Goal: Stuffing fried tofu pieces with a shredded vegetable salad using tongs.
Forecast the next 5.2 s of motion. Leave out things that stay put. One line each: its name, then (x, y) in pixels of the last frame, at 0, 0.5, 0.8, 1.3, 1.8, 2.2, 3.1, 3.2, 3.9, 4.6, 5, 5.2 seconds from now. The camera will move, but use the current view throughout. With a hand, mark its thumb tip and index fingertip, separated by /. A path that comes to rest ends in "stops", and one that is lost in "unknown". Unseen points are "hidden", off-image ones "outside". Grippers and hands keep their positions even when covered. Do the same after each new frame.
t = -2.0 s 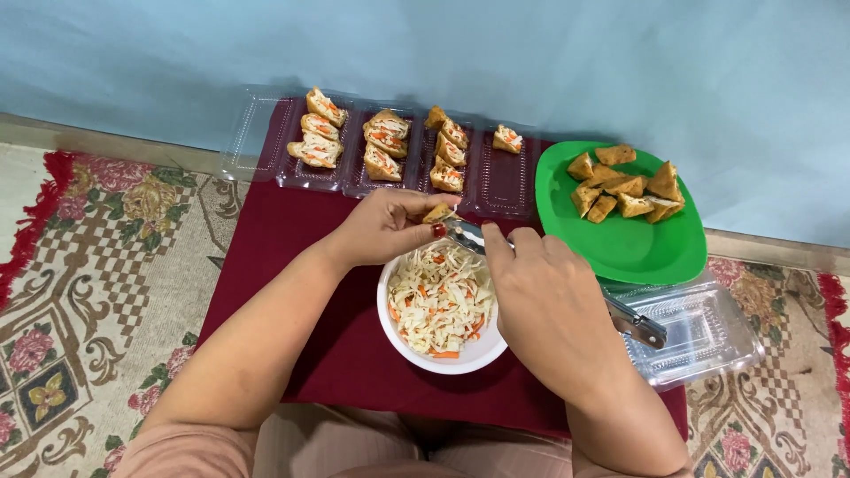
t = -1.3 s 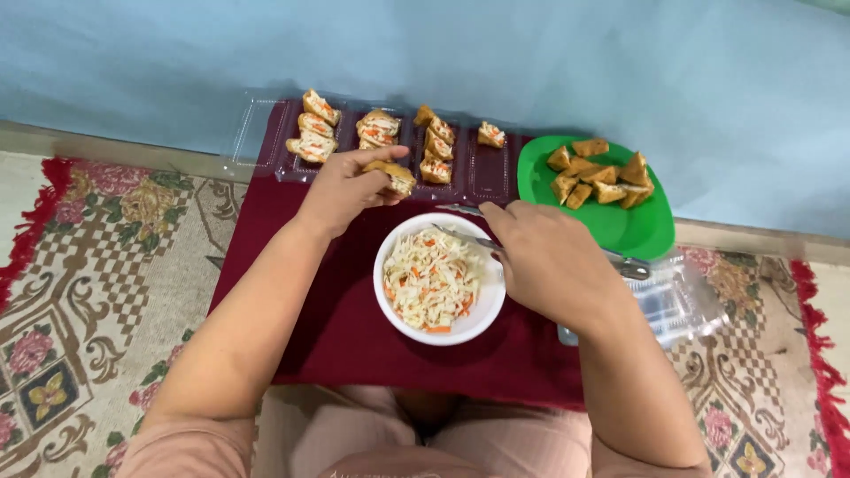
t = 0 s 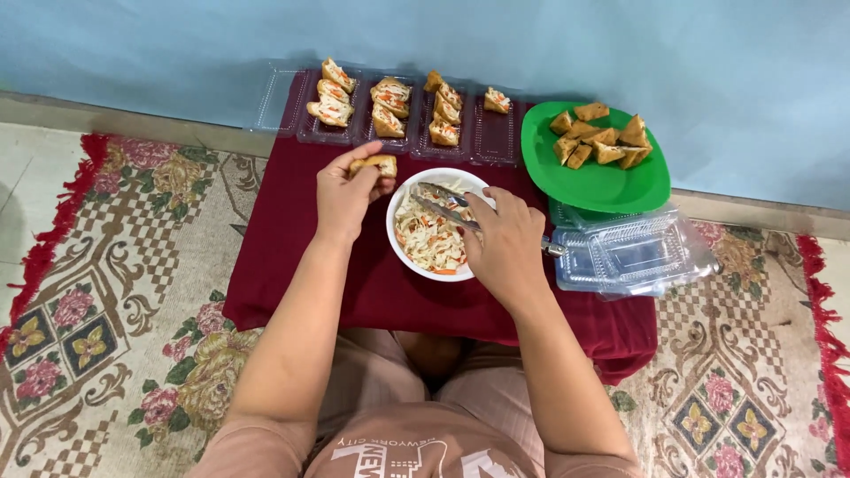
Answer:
metal tongs: (487, 222) (492, 222) (517, 241) (508, 246) (515, 239) (501, 207) (493, 203) (503, 208) (516, 238) (517, 244) (534, 248) (533, 250)
fried tofu piece: (375, 166) (377, 159) (381, 155) (385, 156) (393, 165) (397, 166) (385, 160) (377, 157) (372, 166) stops
left hand: (374, 173)/(376, 143) (380, 172)/(370, 138) (384, 168)/(371, 144) (391, 174)/(375, 146) (398, 185)/(385, 152) (400, 186)/(390, 151) (382, 170)/(382, 145) (375, 165)/(376, 148) (386, 175)/(377, 150) stops
right hand: (464, 230)/(467, 196) (462, 227)/(463, 191) (481, 240)/(466, 218) (475, 236)/(458, 221) (480, 239)/(465, 214) (471, 211)/(459, 183) (456, 202)/(451, 162) (465, 209)/(461, 167) (479, 235)/(473, 199) (478, 240)/(472, 204) (487, 247)/(475, 224) (490, 250)/(471, 234)

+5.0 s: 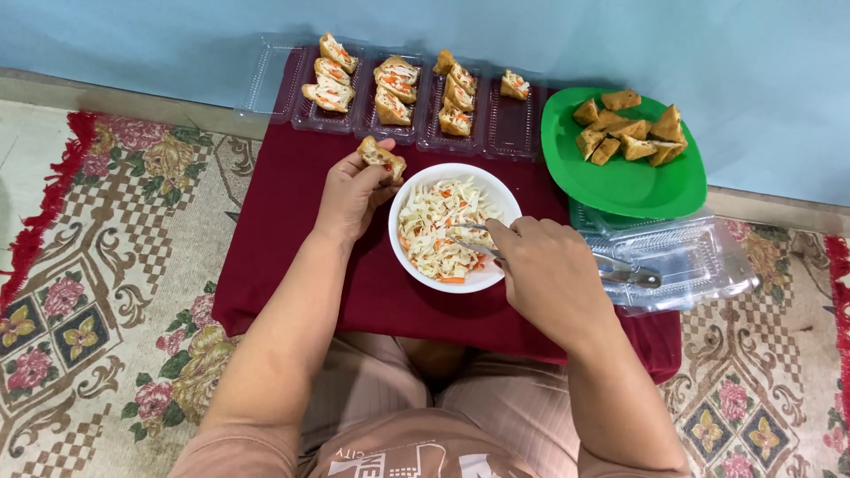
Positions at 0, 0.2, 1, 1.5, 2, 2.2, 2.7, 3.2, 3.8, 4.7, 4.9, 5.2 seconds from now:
metal tongs: (555, 258) (554, 260) (550, 254) (533, 256) (554, 235) (529, 216) (517, 224) (531, 217) (543, 214) (511, 209) stops
fried tofu piece: (381, 159) (380, 160) (389, 150) (390, 153) (397, 163) (403, 169) (417, 184) (420, 190) (396, 159) (376, 162) stops
left hand: (389, 172)/(388, 142) (388, 169)/(387, 143) (393, 171)/(392, 135) (399, 173)/(393, 139) (409, 189)/(397, 146) (415, 198)/(406, 155) (419, 213)/(419, 171) (420, 215)/(420, 174) (401, 178)/(395, 143) (372, 161)/(380, 144) (374, 165)/(380, 146) (378, 172)/(382, 149)
right hand: (503, 255)/(490, 229) (507, 258)/(486, 240) (510, 251)/(485, 234) (497, 252)/(472, 234) (510, 234)/(497, 204) (490, 217)/(477, 183) (475, 219)/(458, 192) (492, 205)/(463, 193) (500, 215)/(484, 175) (492, 208)/(492, 175) stops

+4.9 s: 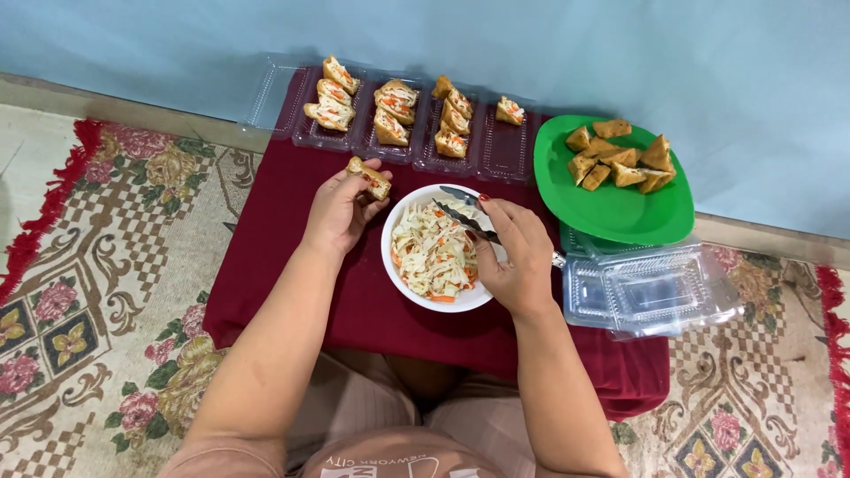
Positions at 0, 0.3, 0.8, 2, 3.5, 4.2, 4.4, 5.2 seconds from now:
metal tongs: (499, 230) (499, 229) (499, 230) (524, 262) (524, 252) (507, 205) (505, 208) (494, 220)
fried tofu piece: (369, 178) (370, 179) (374, 178) (375, 174) (387, 170) (399, 180) stops
left hand: (367, 181)/(374, 163) (371, 188)/(376, 165) (366, 182)/(374, 162) (372, 188)/(374, 154) (390, 193)/(382, 156) (398, 202)/(389, 162) (397, 201)/(389, 160) (396, 195)/(392, 163)
right hand: (477, 227)/(481, 197) (474, 226)/(481, 197) (472, 226)/(482, 197) (488, 263)/(456, 251) (489, 250)/(458, 238) (477, 211)/(467, 172) (477, 216)/(466, 177) (465, 218)/(441, 193)

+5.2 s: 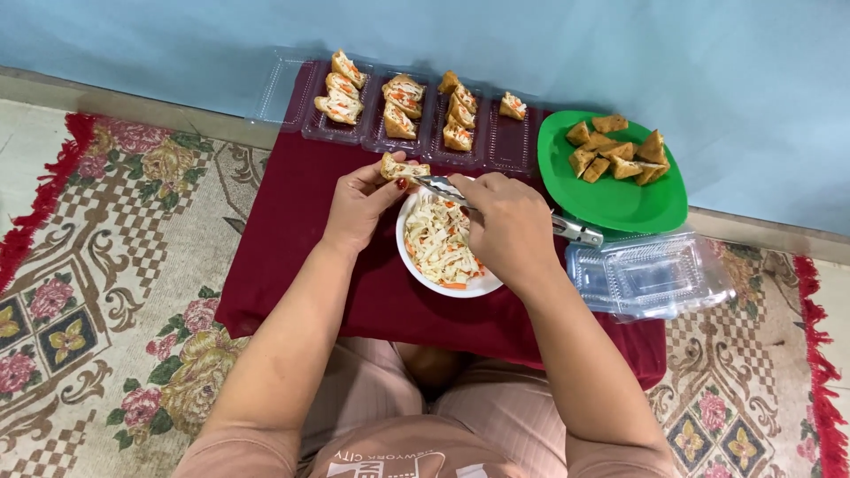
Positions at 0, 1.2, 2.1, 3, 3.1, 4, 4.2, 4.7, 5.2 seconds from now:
metal tongs: (505, 208) (518, 196) (519, 183) (512, 170) stops
fried tofu piece: (404, 170) (406, 171) (417, 131) (421, 137) stops
left hand: (407, 185)/(401, 154) (402, 173)/(409, 145) (412, 134)/(415, 115) (427, 148)/(422, 127) (427, 148)/(420, 128) (432, 147)/(425, 128) (430, 150)/(423, 131) (413, 125)/(425, 117) (422, 139)/(424, 124)
right hand: (477, 207)/(453, 182) (490, 197)/(489, 149) (495, 172)/(516, 136) stops

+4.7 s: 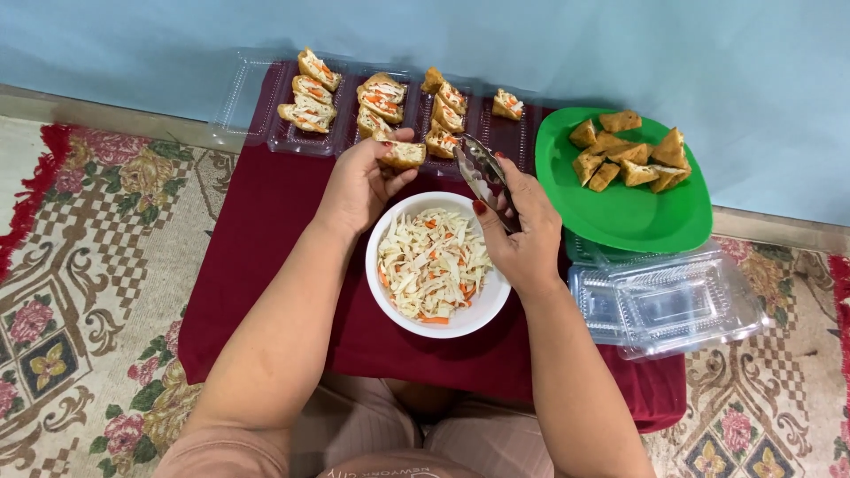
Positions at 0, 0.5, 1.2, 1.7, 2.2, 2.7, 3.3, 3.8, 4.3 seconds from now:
metal tongs: (501, 199) (500, 203) (534, 276) (542, 248) (570, 201) (581, 218) (548, 248) (534, 236) (567, 215)
fried tofu piece: (400, 151) (404, 154) (402, 147) (406, 146) (437, 175) (433, 180) (429, 170) stops
left hand: (390, 145)/(405, 133) (402, 158)/(405, 139) (407, 157)/(406, 132) (408, 168)/(408, 128) (423, 201)/(442, 153) (415, 204)/(442, 162) (415, 199)/(433, 155) (427, 196)/(431, 154) (420, 199)/(433, 154)
right hand: (477, 198)/(500, 155) (476, 200)/(499, 157) (487, 292)/(454, 270) (498, 269)/(453, 255) (505, 202)/(488, 165) (518, 220)/(495, 172) (501, 260)/(460, 222) (490, 245)/(455, 230) (507, 208)/(485, 171)

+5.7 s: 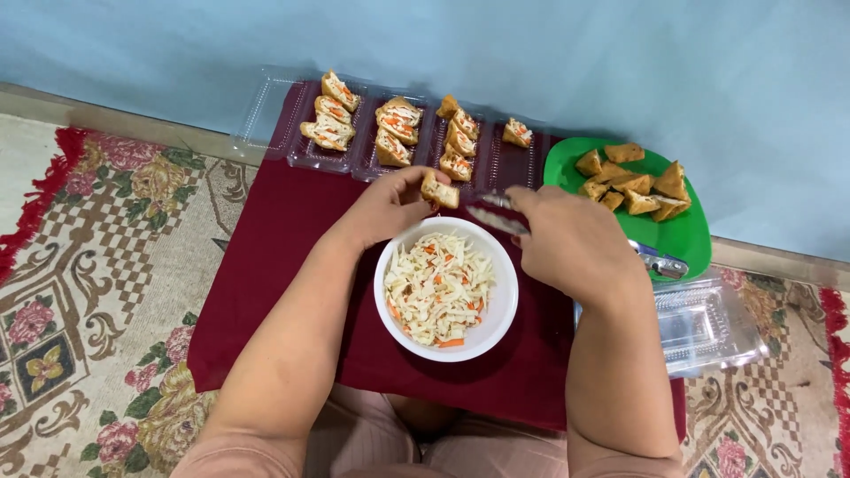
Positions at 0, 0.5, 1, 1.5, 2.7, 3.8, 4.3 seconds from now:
metal tongs: (574, 238) (486, 194) (536, 209) (539, 245) (524, 246) (537, 297) (521, 307)
fried tofu piece: (440, 191) (437, 192) (488, 191) (499, 220) (469, 244) (450, 180) (444, 152)
left hand: (427, 211)/(446, 180) (440, 220)/(440, 183) (420, 213)/(442, 200) (427, 215)/(434, 213) (455, 264)/(464, 226) (439, 196)/(439, 171) (438, 165)/(433, 140)
right hand: (527, 236)/(512, 199) (469, 219)/(470, 143) (501, 201)/(519, 139) (514, 233)/(536, 196) (488, 261)/(517, 191) (510, 298)/(493, 228) (471, 323)/(431, 299)

